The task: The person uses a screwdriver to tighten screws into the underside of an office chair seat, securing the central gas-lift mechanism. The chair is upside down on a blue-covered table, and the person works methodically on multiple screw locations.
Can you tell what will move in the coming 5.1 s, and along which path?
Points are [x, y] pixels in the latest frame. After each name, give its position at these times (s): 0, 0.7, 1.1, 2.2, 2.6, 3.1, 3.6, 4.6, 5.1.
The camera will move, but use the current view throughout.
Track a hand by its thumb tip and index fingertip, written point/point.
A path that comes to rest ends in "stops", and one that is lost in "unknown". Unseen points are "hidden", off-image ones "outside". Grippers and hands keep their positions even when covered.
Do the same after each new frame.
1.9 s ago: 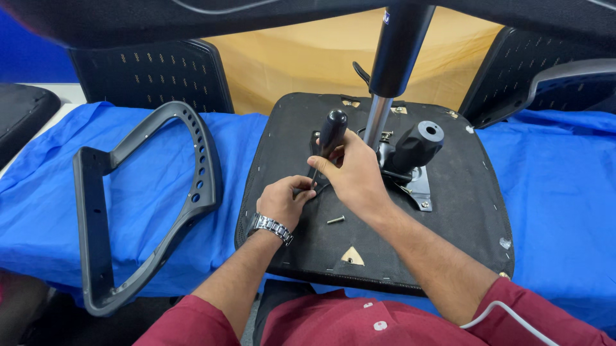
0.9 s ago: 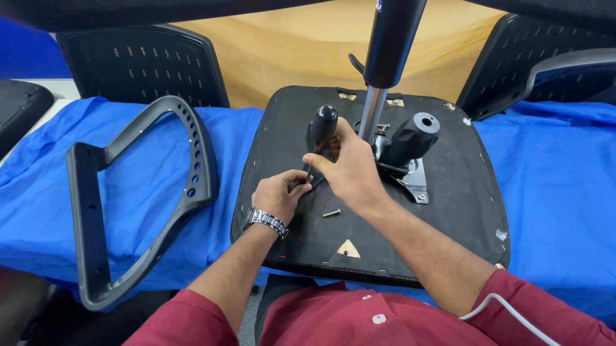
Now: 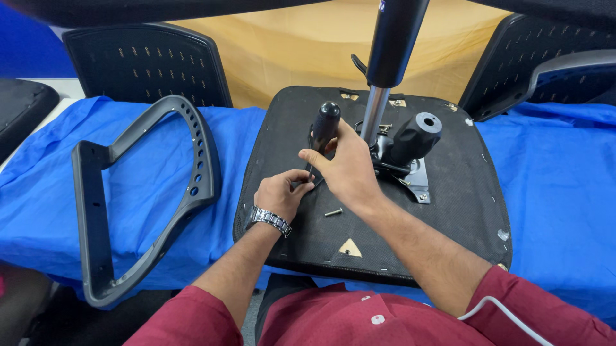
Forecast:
right hand: [304, 156]/[321, 140] [309, 149]/[316, 133] [304, 153]/[315, 135] [303, 153]/[311, 130] [303, 153]/[317, 132] [304, 152]/[315, 133] [301, 152]/[312, 129] [298, 156]/[311, 139] [298, 165]/[312, 146]

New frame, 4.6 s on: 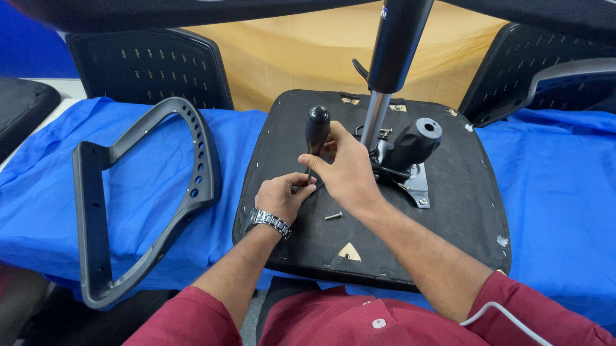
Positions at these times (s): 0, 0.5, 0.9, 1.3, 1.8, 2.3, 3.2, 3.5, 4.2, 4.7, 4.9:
right hand: [301, 159]/[314, 142] [301, 168]/[315, 149] [305, 156]/[321, 142] [305, 156]/[313, 130] [308, 158]/[313, 133] [304, 150]/[314, 127] [305, 149]/[319, 135] [299, 156]/[314, 138] [302, 151]/[313, 131] [301, 155]/[316, 139] [306, 148]/[314, 127]

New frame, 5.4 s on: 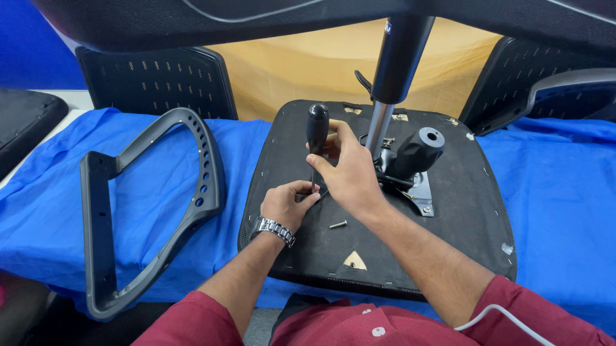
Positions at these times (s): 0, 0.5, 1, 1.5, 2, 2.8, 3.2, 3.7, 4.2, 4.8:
black-handled screwdriver: [317, 137] [317, 139] [323, 139] [321, 136] [325, 136] [325, 138] [331, 138] [322, 136] stops
right hand: [308, 155]/[319, 129] [310, 161]/[320, 143] [308, 157]/[320, 145] [309, 158]/[319, 144] [311, 155]/[322, 137] [311, 156]/[327, 138] [321, 156]/[328, 127] [314, 153]/[323, 128] [316, 150]/[326, 128] [315, 155]/[326, 138]

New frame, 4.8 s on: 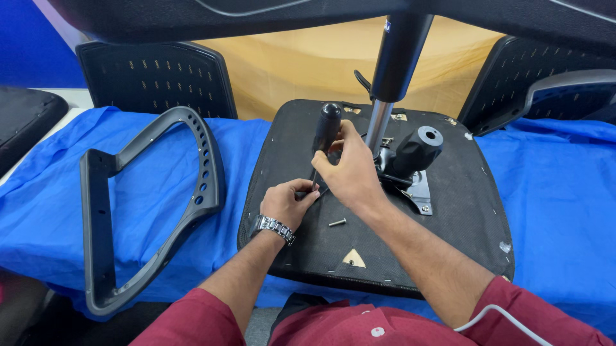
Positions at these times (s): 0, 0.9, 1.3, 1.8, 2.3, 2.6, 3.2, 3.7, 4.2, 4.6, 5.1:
right hand: [316, 153]/[327, 137] [311, 157]/[318, 134] [310, 156]/[322, 137] [309, 157]/[322, 138] [312, 150]/[323, 135] [309, 151]/[329, 130] [306, 160]/[321, 147] [305, 160]/[322, 145] [306, 155]/[322, 144] stops

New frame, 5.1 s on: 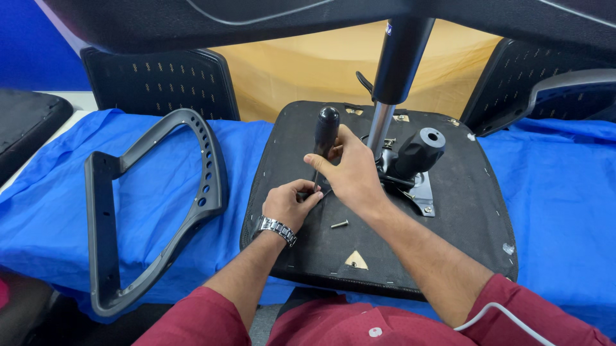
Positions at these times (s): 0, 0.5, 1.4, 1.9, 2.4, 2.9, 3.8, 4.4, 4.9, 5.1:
right hand: [310, 159]/[324, 143] [312, 157]/[325, 140] [312, 157]/[327, 141] [310, 156]/[329, 138] [304, 160]/[321, 144] [310, 158]/[327, 144] [317, 154]/[323, 132] [310, 160]/[323, 144] [309, 160]/[327, 146] [315, 157]/[330, 128]

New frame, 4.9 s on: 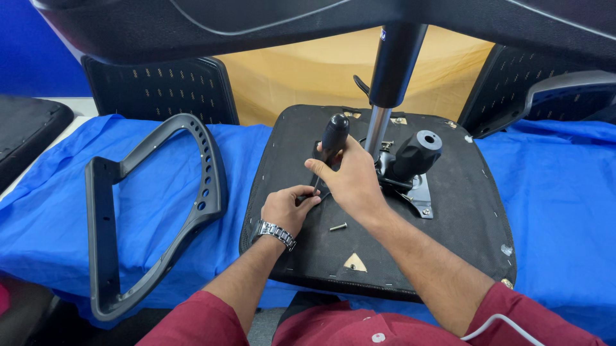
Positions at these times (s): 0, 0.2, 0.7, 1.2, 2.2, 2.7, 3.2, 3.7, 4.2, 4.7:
right hand: [308, 164]/[326, 150] [314, 161]/[328, 132] [319, 163]/[330, 139] [316, 163]/[326, 147] [317, 155]/[331, 130] [316, 159]/[328, 142] [307, 164]/[323, 148] [311, 162]/[327, 148] [310, 162]/[328, 146] [313, 160]/[330, 136]

